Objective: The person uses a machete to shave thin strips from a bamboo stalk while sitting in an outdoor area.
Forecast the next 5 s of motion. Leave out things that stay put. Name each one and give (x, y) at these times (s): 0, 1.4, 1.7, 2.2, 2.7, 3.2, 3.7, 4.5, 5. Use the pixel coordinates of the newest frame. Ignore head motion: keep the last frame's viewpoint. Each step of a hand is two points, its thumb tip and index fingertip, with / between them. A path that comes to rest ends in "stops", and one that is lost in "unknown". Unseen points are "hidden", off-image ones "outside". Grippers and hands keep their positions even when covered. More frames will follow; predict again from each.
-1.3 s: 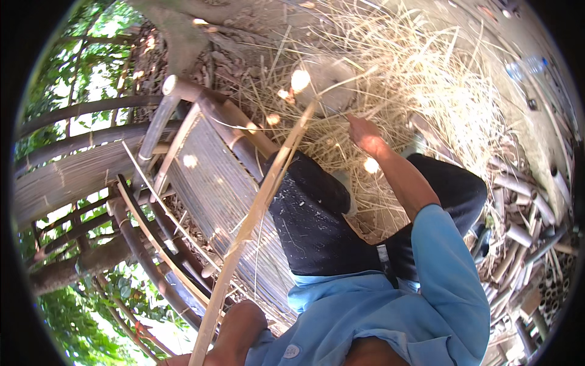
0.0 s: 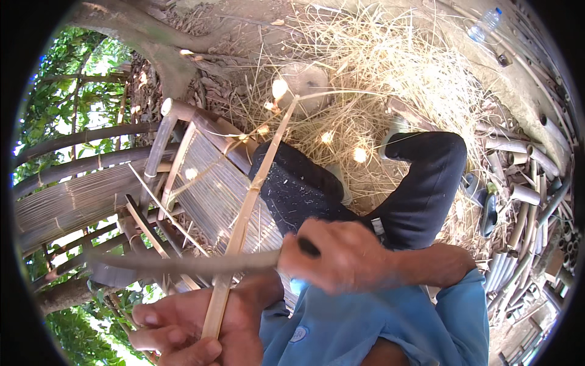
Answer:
machete with black handle: (215, 264) (215, 232) (257, 188) (271, 136) (308, 112) (311, 107) (292, 111) (294, 102) (318, 96)
long flat bamboo slat: (245, 212) (225, 242) (232, 226) (232, 186) (251, 112) (272, 110) (286, 115) (276, 116) (277, 118)
left hand: outside outside/(201, 362) outside/(198, 360) outside/(129, 348) (150, 181)/(182, 133) (180, 106)/(194, 104) (186, 101)/(203, 93) (175, 104)/(198, 98) (171, 103)/(196, 99)
right hand: (305, 220)/(293, 207) (293, 253)/(288, 243) (308, 207)/(310, 203) (305, 151)/(303, 144) (331, 126)/(336, 118) (328, 122)/(337, 119) (325, 115)/(329, 117) (319, 114)/(325, 110) (328, 110)/(335, 111)

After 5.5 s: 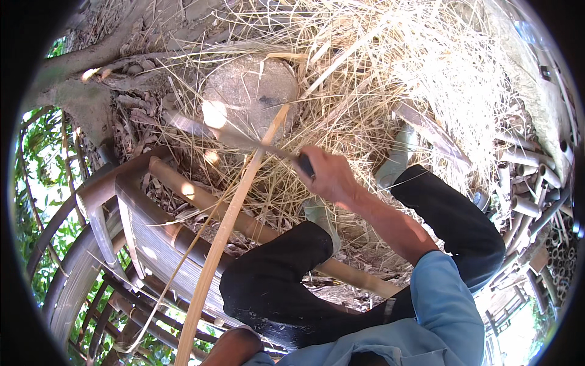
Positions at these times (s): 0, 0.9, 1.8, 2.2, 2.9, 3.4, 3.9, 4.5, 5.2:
machete with black handle: (254, 144) (257, 140) (241, 147) (292, 98) (244, 157) (284, 131) (297, 110) (346, 75) (390, 61)
long flat bamboo slat: (225, 229) (215, 230) (211, 228) (218, 230) (218, 235) (219, 232) (215, 229) (180, 290) (215, 268)
right hand: (299, 160)/(308, 151) (293, 165)/(304, 155) (291, 165)/(299, 156) (313, 130)/(321, 120) (292, 178)/(302, 166) (308, 157)/(319, 151) (314, 141)/(324, 134) (332, 105)/(333, 116) (331, 100)/(344, 96)

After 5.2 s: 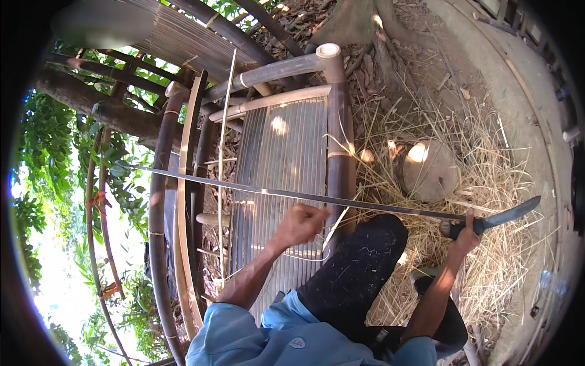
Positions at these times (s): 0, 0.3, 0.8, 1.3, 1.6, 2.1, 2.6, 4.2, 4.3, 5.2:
machete with black handle: (496, 220) (477, 190) (461, 202) (457, 187) (454, 184) (462, 179) (474, 189) (440, 204) (441, 196) (501, 231)
long flat bamboo slat: (292, 195) (332, 191) (372, 166) (384, 167) (382, 166) (381, 166) (378, 165) (301, 153) (274, 141) (297, 101)
left hand: (326, 203)/(323, 222) (409, 194)/(401, 190) (410, 176)/(405, 173) (417, 179)/(412, 176) (416, 178)/(410, 174) (416, 177)/(411, 174) (416, 179)/(411, 174) (239, 138)/(236, 127) (239, 136)/(232, 127) (299, 108)/(282, 105)
right hand: (471, 211)/(472, 215) (446, 197)/(450, 201) (448, 221)/(454, 222) (446, 209)/(453, 210) (444, 205)/(450, 207) (450, 202)/(457, 205) (454, 205)/(459, 207) (429, 221)/(436, 223) (432, 222)/(438, 225) (467, 248)/(465, 255)

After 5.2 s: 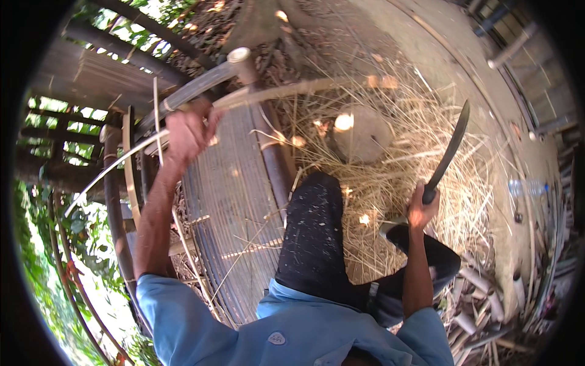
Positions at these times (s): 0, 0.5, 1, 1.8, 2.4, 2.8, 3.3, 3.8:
machete with black handle: (446, 158) (437, 148) (410, 144) (379, 158) (378, 134) (376, 135) (376, 138) (380, 130)
long flat bamboo slat: (219, 105) (246, 137) (302, 203) (347, 150) (350, 160) (349, 160) (346, 160) (327, 165)
right hand: (419, 184)/(421, 192) (412, 171)/(414, 175) (382, 161)/(385, 164) (378, 177)/(385, 176) (380, 160)/(388, 160) (378, 162)/(384, 161) (378, 163)/(386, 160) (381, 160)/(395, 154)

